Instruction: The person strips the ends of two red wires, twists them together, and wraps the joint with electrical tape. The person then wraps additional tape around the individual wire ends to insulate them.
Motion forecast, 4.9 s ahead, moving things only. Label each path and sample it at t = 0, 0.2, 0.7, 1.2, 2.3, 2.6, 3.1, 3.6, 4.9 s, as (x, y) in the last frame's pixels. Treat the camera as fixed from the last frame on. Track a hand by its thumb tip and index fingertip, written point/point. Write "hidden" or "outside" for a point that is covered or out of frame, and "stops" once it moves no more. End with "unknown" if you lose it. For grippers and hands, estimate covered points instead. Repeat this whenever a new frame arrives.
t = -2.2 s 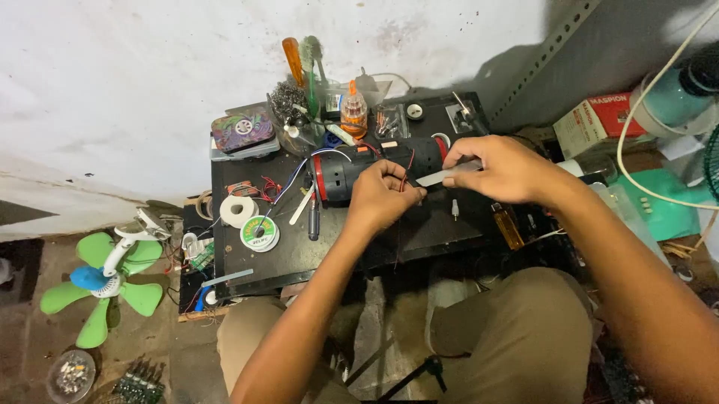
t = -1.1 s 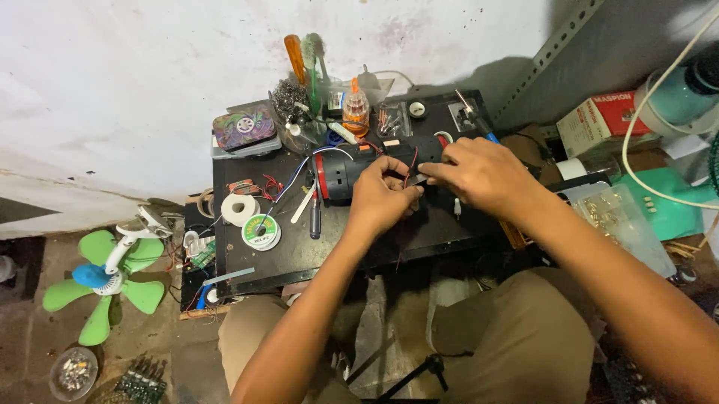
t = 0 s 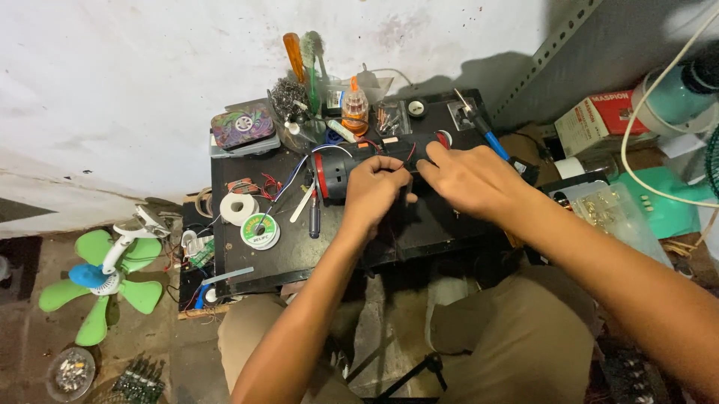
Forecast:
black electrical tape roll: (404, 194) (409, 188) (407, 188) (400, 188) (407, 188) (423, 188) (421, 222) stops
left hand: (409, 178)/(407, 170) (405, 173)/(406, 168) (402, 160)/(404, 169) (392, 158)/(396, 166) (398, 166)/(401, 165) (404, 167)/(407, 166) (407, 179)/(406, 179) stops
right hand: (441, 168)/(435, 172) (435, 167)/(439, 174) (429, 164)/(440, 176) (464, 168)/(470, 174) (415, 193)/(413, 185) (430, 186)/(427, 185) (433, 164)/(428, 174) (424, 168)/(421, 169) (434, 155)/(421, 163)

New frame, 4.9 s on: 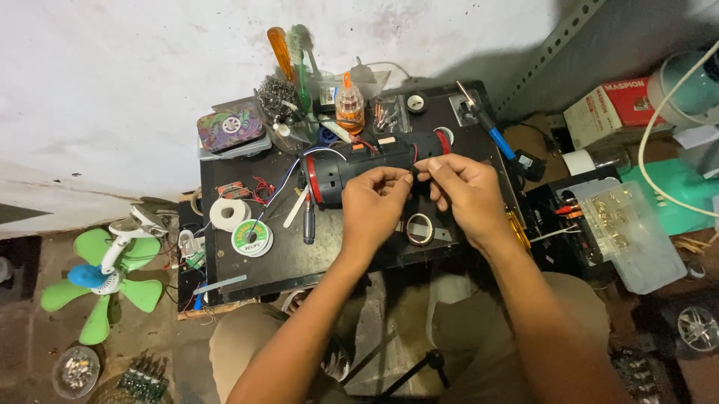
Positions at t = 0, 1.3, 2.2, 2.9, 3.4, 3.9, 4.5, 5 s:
right hand: (432, 161)/(419, 169) (416, 179)/(414, 171) (418, 179)/(418, 173) (423, 176)/(420, 171) (419, 172)/(414, 167) (424, 169)/(417, 172) stops

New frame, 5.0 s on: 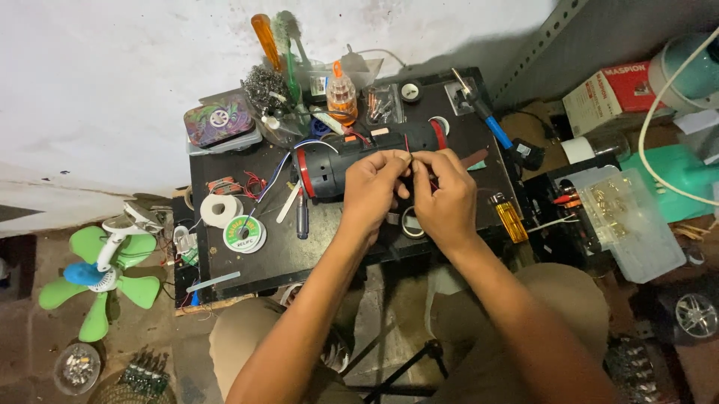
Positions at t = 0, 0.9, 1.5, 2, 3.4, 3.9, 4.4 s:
left hand: (405, 161)/(412, 162) (406, 156)/(408, 153) (407, 158)/(410, 160) (405, 159)/(411, 162) (411, 166)/(413, 163) (420, 170)/(418, 165) (417, 174)/(415, 167)
right hand: (422, 162)/(412, 157) (423, 164)/(421, 156) (430, 150)/(428, 147) (422, 153)/(419, 154) stops

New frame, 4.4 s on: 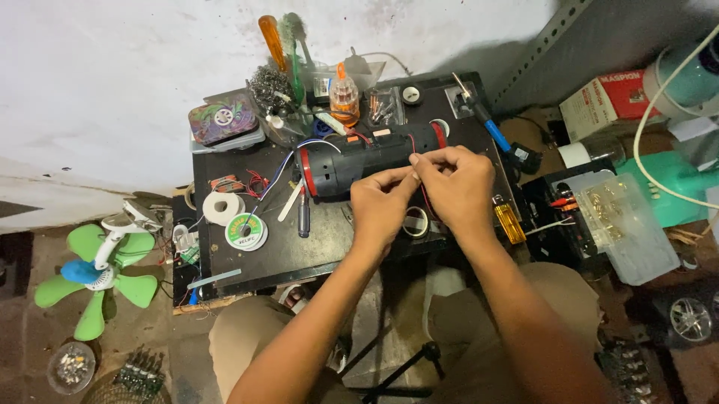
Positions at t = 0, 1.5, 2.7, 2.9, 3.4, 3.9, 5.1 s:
left hand: (418, 174)/(416, 167) (404, 167)/(406, 163) (407, 163)/(412, 163) (406, 162)/(411, 162) (408, 164)/(413, 165) (406, 162)/(413, 157) (400, 148)/(408, 156)
right hand: (419, 159)/(422, 158) (421, 164)/(417, 162) (424, 162)/(419, 160) (422, 163)/(417, 161) (424, 163)/(420, 161) (424, 164)/(421, 155) (427, 167)/(439, 158)

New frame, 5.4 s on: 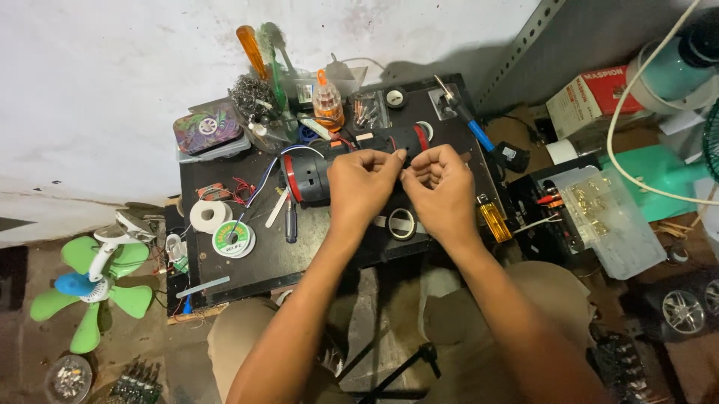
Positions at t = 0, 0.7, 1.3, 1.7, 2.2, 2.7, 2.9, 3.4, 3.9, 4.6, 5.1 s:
red wire: (400, 164) (398, 166) (395, 165) (396, 166) (363, 166) (370, 167) (372, 167) (382, 169) (384, 170) (389, 170) (393, 169)
amber lighter: (494, 220) (494, 220) (494, 220) (494, 220) (489, 222) (470, 174) (434, 187) (413, 165) (399, 174) (416, 152) (414, 154)
left hand: (395, 153)/(395, 160) (390, 159)/(390, 169) (385, 157)/(387, 180) (392, 160)/(398, 169) (356, 177)/(364, 174) (365, 178)/(376, 180) (366, 177)/(372, 177) (377, 183)/(376, 177) (382, 180)/(380, 177) (381, 185)/(382, 180) (388, 186)/(387, 181)
right hand: (406, 174)/(416, 165) (400, 175)/(411, 171) (388, 181)/(403, 178) (398, 182)/(405, 170) (479, 207)/(493, 201) (467, 163)/(455, 157) (428, 144)/(417, 174) (400, 167)/(421, 188) (388, 176)/(411, 188) (395, 154)/(401, 167) (389, 149)/(403, 179)

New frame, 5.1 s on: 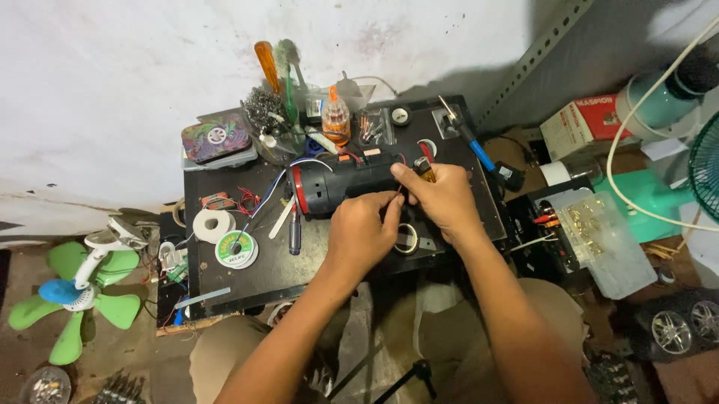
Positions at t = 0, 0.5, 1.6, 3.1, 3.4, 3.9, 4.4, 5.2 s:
red wire: (401, 185) (383, 180) (404, 187) (402, 199) (396, 200) (406, 202) stops
amber lighter: (426, 172) (444, 177) (417, 192) (467, 187) (481, 234) hidden hidden hidden
left hand: (396, 202)/(395, 197) (373, 185)/(383, 191) (398, 199)/(401, 199) (407, 212)/(413, 221) (400, 210)/(409, 217) (414, 213)/(420, 215) (410, 228)/(416, 228) (389, 185)/(393, 183)
right hand: (397, 166)/(410, 195) (454, 140)/(418, 167) (417, 179)/(414, 203) (473, 182)/(470, 191) (477, 214)/(480, 218) (405, 195)/(403, 196) (411, 185)/(408, 187) (407, 199)/(404, 201)

